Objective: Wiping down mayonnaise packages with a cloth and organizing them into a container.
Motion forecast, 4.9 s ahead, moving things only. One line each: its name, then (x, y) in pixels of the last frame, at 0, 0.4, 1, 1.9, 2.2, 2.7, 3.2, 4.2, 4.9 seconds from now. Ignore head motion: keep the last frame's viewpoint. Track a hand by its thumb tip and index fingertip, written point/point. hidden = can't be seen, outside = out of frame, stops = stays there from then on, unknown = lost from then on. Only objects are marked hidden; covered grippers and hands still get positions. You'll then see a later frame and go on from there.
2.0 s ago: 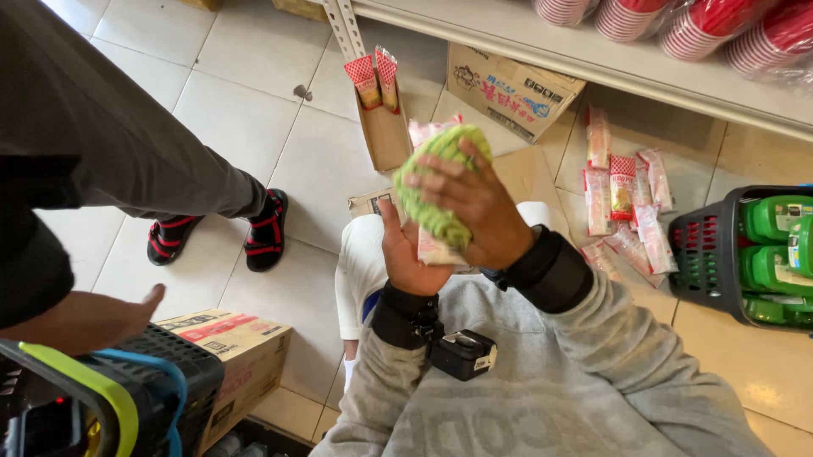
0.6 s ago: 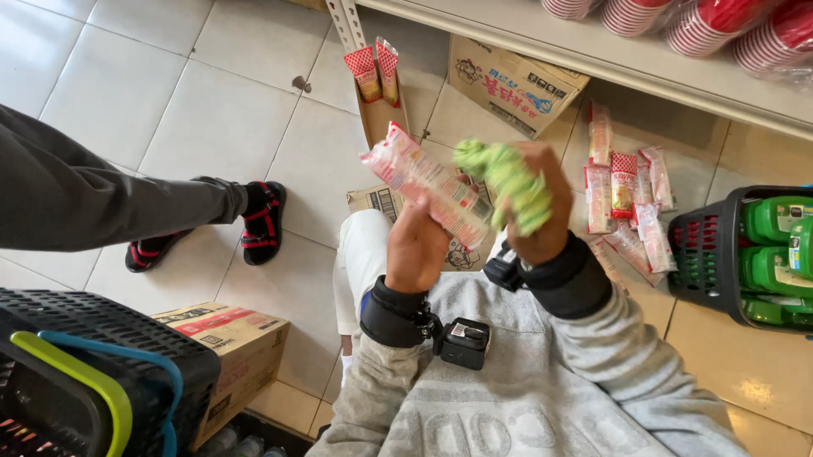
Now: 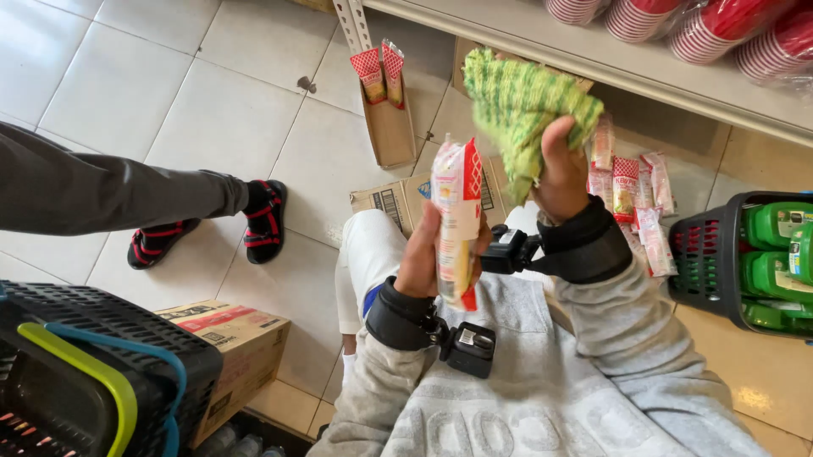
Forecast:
green striped cloth: (523, 112) (510, 163) (434, 88) (366, 46) (410, 41) (567, 100) (708, 246) (659, 255) (551, 153)
Kewpie mayonnaise package: (456, 222) (458, 244) (415, 124) (364, 66) (372, 68) stops
Kewpie mayonnaise package: (609, 260) (609, 260) (609, 260) (609, 260) (609, 260) (609, 260) (609, 260) (625, 252) (470, 134)
left hand: (420, 201)/(479, 222) (445, 208)/(490, 238) (410, 109)/(405, 91) (355, 56)/(354, 56) (353, 47)/(349, 45) (470, 89)/(462, 80) (620, 217)/(628, 217) (619, 240)/(611, 246) (451, 133)/(496, 110)
right hand: (546, 125)/(513, 100) (502, 177)/(499, 136) (439, 90)/(429, 68) (383, 47)/(372, 35) (414, 46)/(415, 26) (574, 94)/(581, 86) (705, 241)/(721, 234) (648, 245)/(650, 238) (515, 213)/(538, 166)

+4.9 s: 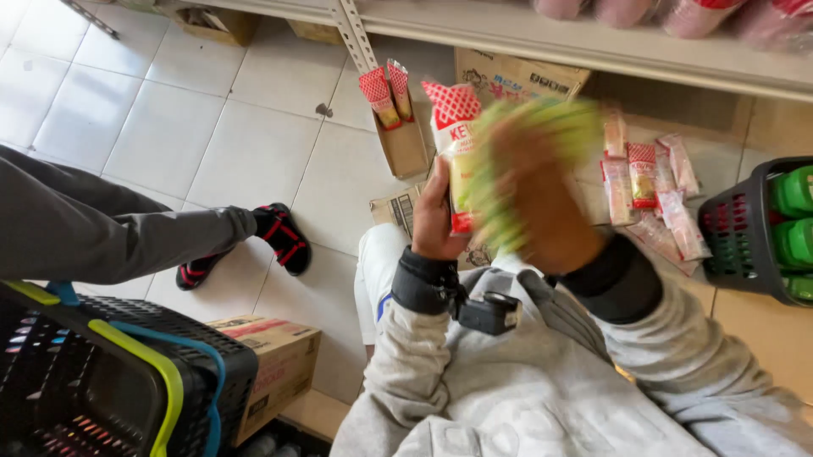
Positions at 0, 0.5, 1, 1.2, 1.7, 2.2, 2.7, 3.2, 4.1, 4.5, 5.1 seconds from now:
green striped cloth: (523, 165) (446, 177) (502, 148) (482, 206) (500, 112) (536, 216) (459, 185) (691, 161) (612, 252) (644, 252) (482, 205)
Kewpie mayonnaise package: (457, 155) (456, 158) (525, 202) (491, 136) (498, 190) (443, 160) (445, 137) (406, 164) (254, 403) (301, 331) (481, 246)
left hand: (438, 155)/(480, 131) (432, 189)/(462, 167) (456, 188)/(524, 169) (412, 181)/(496, 165) (404, 187)/(503, 155) (361, 177)/(450, 126) (389, 178)/(456, 149) (418, 186)/(416, 152) (295, 411)/(249, 364) (339, 354)/(304, 304) (405, 227)/(490, 207)
right hand: (499, 224)/(511, 178) (437, 232)/(433, 171) (499, 185)/(481, 134) (484, 262)/(461, 212) (491, 156)/(479, 105) (562, 207)/(515, 247) (456, 223)/(450, 189) (685, 158)/(689, 148) (601, 260)/(592, 239) (638, 252)/(646, 246) (472, 232)/(454, 198)

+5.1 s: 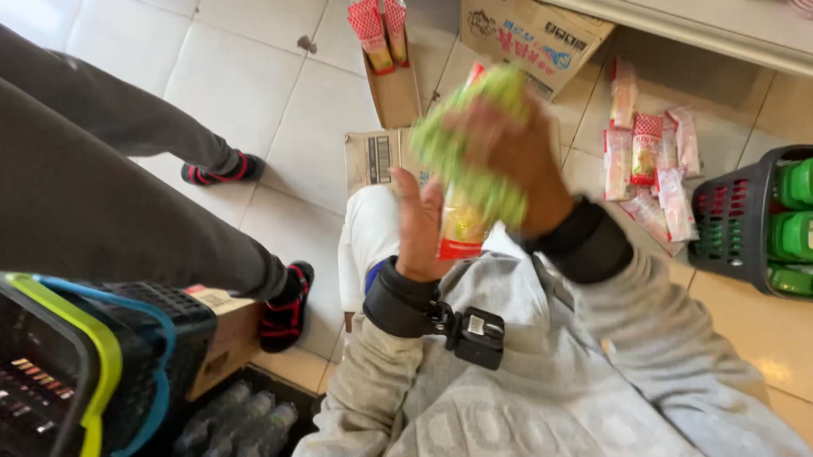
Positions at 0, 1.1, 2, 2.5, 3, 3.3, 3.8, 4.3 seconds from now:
green striped cloth: (473, 146) (536, 151) (455, 187) (423, 201) (449, 177) (432, 179) (413, 196) (409, 172)
Kewpie mayonnaise package: (467, 190) (380, 162) (465, 180) (463, 131) (440, 149) (444, 143) (422, 106) (413, 132)
left hand: (389, 164)/(481, 149) (335, 145)/(386, 129) (458, 208)/(451, 176) (401, 186)/(421, 166) (400, 173)/(434, 172) (412, 166)/(456, 159) (390, 129)/(431, 107) (339, 159)/(420, 128)
right hand: (460, 175)/(443, 136) (502, 189)/(461, 169) unknown

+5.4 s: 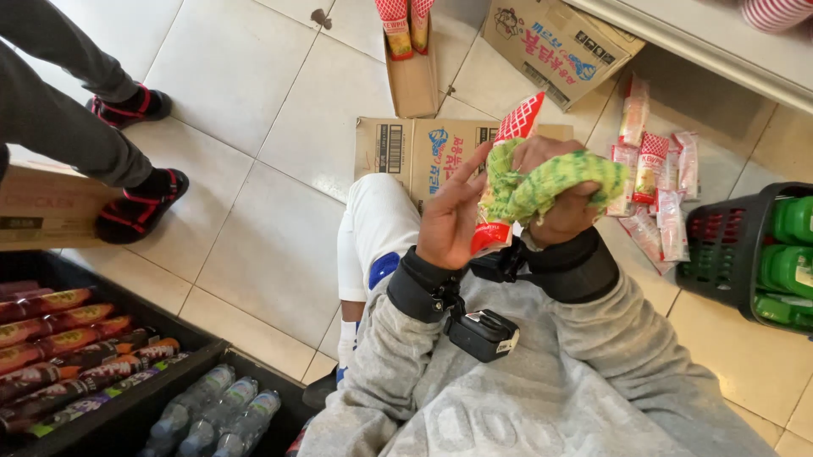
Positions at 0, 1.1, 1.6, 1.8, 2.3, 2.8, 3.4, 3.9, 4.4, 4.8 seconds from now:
green striped cloth: (546, 182) (561, 179) (546, 154) (570, 159) (560, 156) (586, 143) (437, 126) (586, 141) (529, 62) (469, 55)
Kewpie mayonnaise package: (506, 171) (427, 177) (442, 198) (438, 181) (435, 196) (419, 154) (441, 197) (425, 157) (455, 124) (428, 42)
left hand: (468, 178)/(490, 147) (457, 182)/(451, 147) (478, 204)/(461, 170) (455, 194)/(449, 157) (476, 215)/(460, 175) (396, 177)/(434, 138) (412, 178)/(441, 157) (420, 168)/(408, 127) (467, 153)/(452, 125) (434, 82)/(426, 57)
right hand: (594, 195)/(544, 187) (530, 197)/(557, 146) (552, 170)/(525, 142) (590, 148)/(558, 135) (537, 162)/(533, 144) (570, 179)/(573, 129) (440, 176)/(428, 109) (585, 173)/(548, 153) (516, 83)/(515, 50) (460, 63)/(455, 39)

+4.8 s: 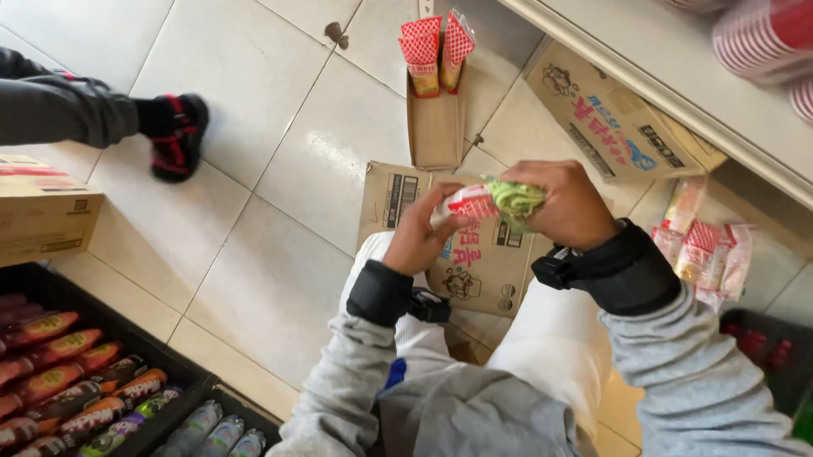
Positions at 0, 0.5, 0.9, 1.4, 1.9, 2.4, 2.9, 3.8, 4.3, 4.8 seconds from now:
green striped cloth: (516, 202) (473, 86) (472, 89) (465, 87) (455, 65) (481, 96) (486, 116) (651, 298) (662, 310) (707, 337)
Kewpie mayonnaise package: (467, 204) (439, 84) (447, 73) (440, 78) (433, 73) (450, 90) (422, 91) stops
left hand: (468, 219)/(462, 187) (423, 72)/(421, 61) (404, 57)/(399, 40) (397, 56)/(403, 46) (428, 108)/(425, 104) (446, 106)/(426, 88) (448, 104)/(427, 93) (634, 279)/(628, 261) (648, 294)/(620, 289) (650, 296)/(636, 288)
right hand: (502, 209)/(500, 179) (453, 82)/(463, 72) (461, 72)/(472, 69) (455, 75)/(464, 66) (449, 69)/(458, 52) (470, 101)/(483, 78) (476, 124)/(490, 102) (660, 312)/(673, 292) (645, 331)/(673, 319) (674, 336)/(695, 319)

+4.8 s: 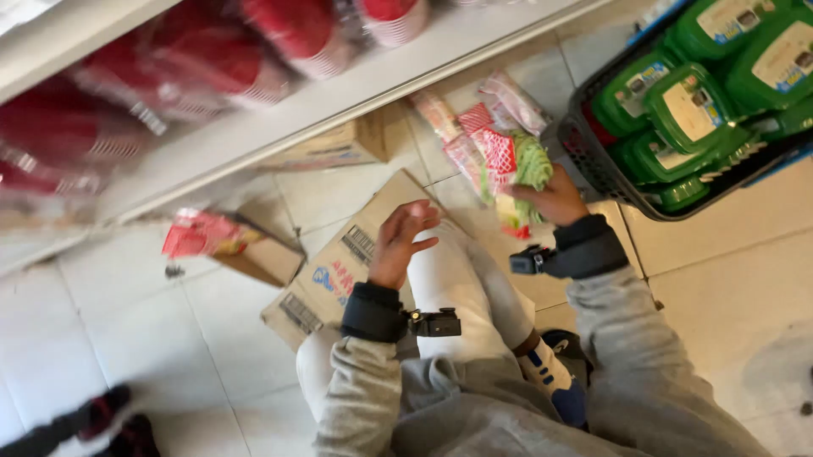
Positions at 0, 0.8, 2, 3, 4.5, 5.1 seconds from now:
green striped cloth: (527, 168) outside outside (354, 378) outside outside
Kewpie mayonnaise package: (504, 180) (285, 427) (287, 441) (261, 432) outside outside
left hand: (418, 211)/(428, 204) outside/(314, 419) (271, 439)/(291, 415) (253, 441)/(265, 416) outside/(243, 456) outside/(246, 454)
right hand: (506, 194)/(508, 165) outside outside (358, 386)/(339, 339) outside outside

